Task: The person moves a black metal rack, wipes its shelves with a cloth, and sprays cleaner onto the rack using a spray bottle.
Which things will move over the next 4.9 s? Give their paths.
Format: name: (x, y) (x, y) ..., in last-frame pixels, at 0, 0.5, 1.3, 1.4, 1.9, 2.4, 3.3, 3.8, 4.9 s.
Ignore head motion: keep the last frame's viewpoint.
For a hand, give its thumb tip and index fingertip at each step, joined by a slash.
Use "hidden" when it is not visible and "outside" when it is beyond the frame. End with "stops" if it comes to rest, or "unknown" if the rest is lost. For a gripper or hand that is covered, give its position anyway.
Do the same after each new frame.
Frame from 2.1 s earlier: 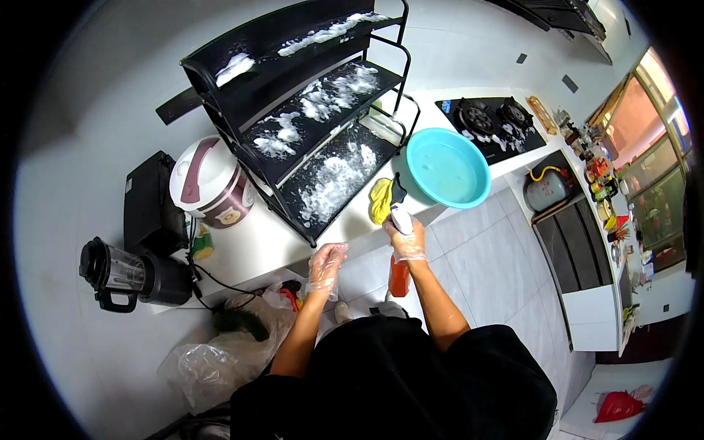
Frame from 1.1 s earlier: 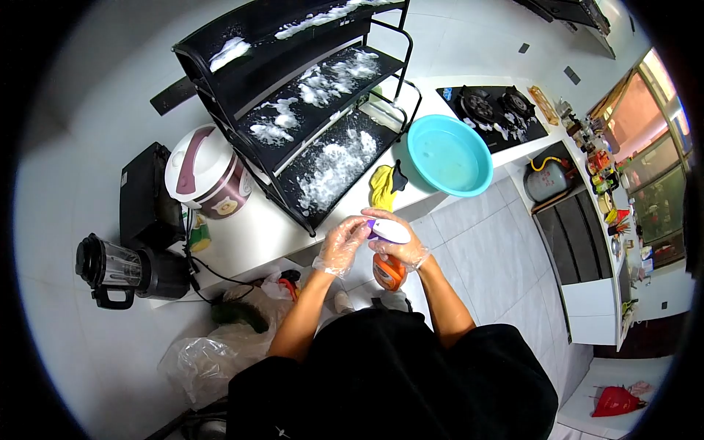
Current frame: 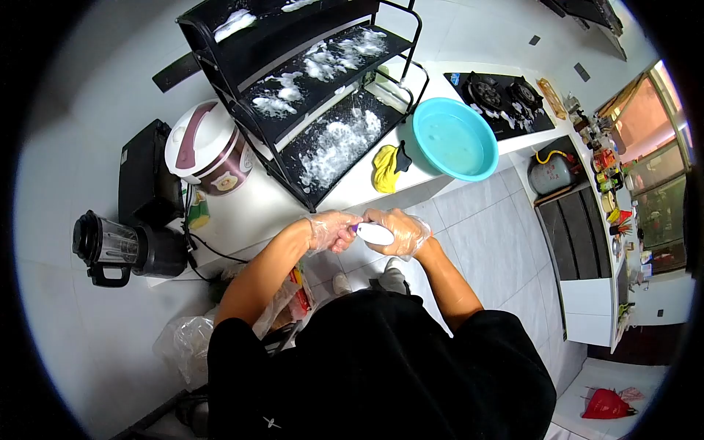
orange spray bottle with white and purple nozzle: (374, 233) (400, 213) (404, 214) (404, 215) (385, 215) (387, 225) (399, 228) (403, 234) (427, 237)
left hand: (363, 215)/(353, 231) (343, 193)/(354, 210) (355, 229)/(357, 234) (355, 226)/(358, 232) (365, 201)/(368, 209) (365, 210)/(368, 202) (388, 211)/(387, 195) (399, 223)/(389, 211) (406, 246)/(394, 239)
right hand: (372, 242)/(366, 224) (382, 202)/(385, 193) (392, 197)/(395, 192) (388, 201)/(391, 190) (370, 225)/(366, 191) (368, 228)/(360, 189) (403, 227)/(385, 205) (405, 233)/(396, 208) (409, 259)/(409, 231)

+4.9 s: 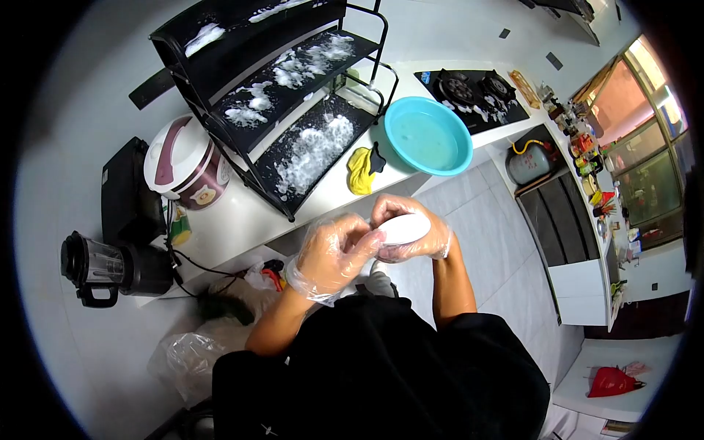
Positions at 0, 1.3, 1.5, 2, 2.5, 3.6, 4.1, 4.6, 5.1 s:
orange spray bottle with white and purple nozzle: (400, 231) (411, 221) (412, 217) (401, 221) (410, 221) (403, 215) (337, 220) (348, 214) (394, 212)
left hand: (379, 241)/(368, 236) (391, 243)/(388, 226) (393, 243)/(390, 225) (376, 233)/(368, 231) (391, 237)/(385, 223) (377, 230)/(374, 211) (311, 219)/(311, 207) (282, 215)/(273, 202) (320, 199)/(314, 188)
right hand: (384, 255)/(382, 227) (396, 253)/(385, 222) (397, 249)/(388, 222) (382, 248)/(378, 221) (390, 246)/(388, 217) (384, 240)/(381, 211) (319, 232)/(314, 217) (329, 214)/(330, 201) (377, 188)/(380, 178)

